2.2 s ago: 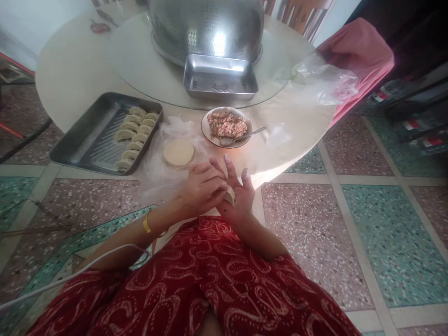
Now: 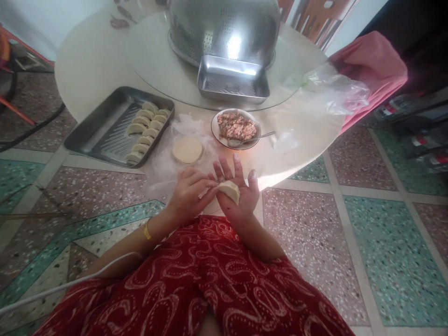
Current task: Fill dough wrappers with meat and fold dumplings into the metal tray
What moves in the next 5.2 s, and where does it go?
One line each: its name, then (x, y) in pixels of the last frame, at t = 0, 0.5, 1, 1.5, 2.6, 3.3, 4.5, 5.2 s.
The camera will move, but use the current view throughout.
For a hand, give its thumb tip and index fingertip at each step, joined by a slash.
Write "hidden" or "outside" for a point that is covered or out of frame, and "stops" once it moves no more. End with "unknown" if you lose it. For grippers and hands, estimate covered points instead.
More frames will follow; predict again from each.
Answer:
folded crescent dumpling: (230, 189) (229, 191) (229, 195) (230, 197) (230, 198) (228, 192) (203, 189) (158, 141)
left hand: (218, 188)/(215, 190) (222, 190)/(220, 188) (226, 194)/(226, 190) (228, 197)/(230, 195) (230, 200)/(233, 197) (217, 194)/(220, 186) (197, 188)/(207, 184) (159, 151)/(162, 132)
right hand: (251, 170)/(237, 156) (247, 170)/(232, 158) (243, 169)/(223, 159) (238, 171)/(219, 161) (238, 169)/(219, 159) (245, 167)/(227, 156) (214, 161)/(196, 151) (198, 122)/(176, 111)

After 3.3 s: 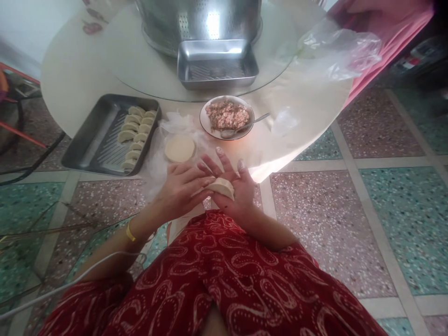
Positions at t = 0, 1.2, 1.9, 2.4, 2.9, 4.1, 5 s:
folded crescent dumpling: (223, 187) (195, 188) (140, 146) (153, 155) (180, 180) (188, 169) (190, 171)
left hand: (212, 191)/(214, 182) (188, 188)/(198, 183) (144, 155)/(142, 135) (151, 166)/(149, 156) (179, 187)/(180, 172) (177, 180)/(175, 163) (181, 174)/(180, 166)
right hand: (238, 158)/(217, 150) (202, 157)/(182, 150) (177, 118)/(152, 111) (182, 117)/(146, 111) unknown

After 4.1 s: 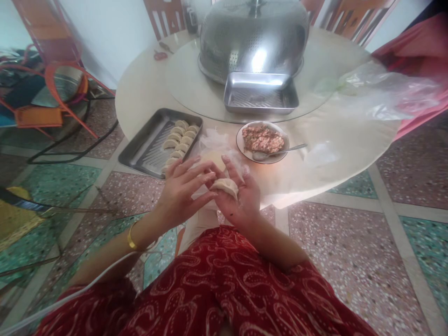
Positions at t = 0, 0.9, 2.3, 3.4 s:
folded crescent dumpling: (226, 186) (228, 187) hidden (167, 152)
left hand: (215, 193)/(217, 178) (220, 189)/(220, 181) (163, 156)/(169, 149) (169, 153)/(173, 149)
right hand: (240, 166)/(224, 157) (240, 168)/(224, 158) (246, 158)/(230, 147) (268, 166)/(257, 152)

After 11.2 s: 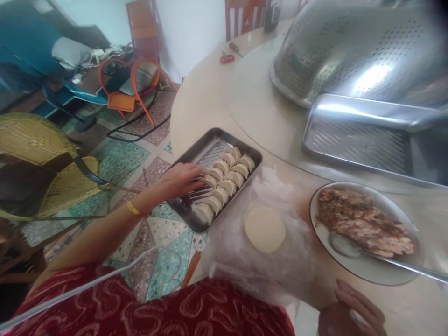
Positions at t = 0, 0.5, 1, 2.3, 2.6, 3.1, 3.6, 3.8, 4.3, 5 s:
left hand: (205, 183)/(206, 176) (234, 228)/(235, 226) (260, 245)/(265, 238) (252, 242)/(253, 236) (248, 251)/(251, 246) (258, 238)/(258, 236) (257, 237)/(257, 238) (258, 235)/(257, 235) (259, 221)/(258, 217) (267, 245)/(263, 241)
right hand: (324, 314)/(364, 324) (328, 321)/(333, 307) (295, 309)/(286, 300) (277, 255)/(272, 248) (270, 245)/(268, 244) (274, 244)/(270, 243) (274, 244)/(270, 244) (267, 243)/(265, 240) (279, 234)/(272, 229) (276, 244)/(273, 243)

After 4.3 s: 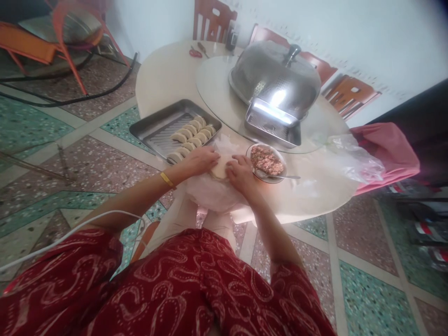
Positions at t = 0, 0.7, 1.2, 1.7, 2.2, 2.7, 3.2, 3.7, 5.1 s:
round dough wrapper: (221, 166) (221, 166) (221, 166) (227, 165) (225, 163) (222, 153) (225, 152) (265, 211) (250, 190)
left hand: (217, 162)/(216, 163) (221, 176)/(218, 177) (221, 173)/(219, 175) (220, 172)/(218, 175) (221, 168)/(220, 167) (217, 151)/(214, 153) unknown
right hand: (228, 168)/(224, 168) (227, 174)/(224, 176) (228, 174)/(224, 176) (229, 173)/(225, 176) (226, 168)/(223, 171) (227, 152)/(225, 153) (231, 150)/(227, 151) (289, 194)/(275, 193) (296, 172)/(290, 176)

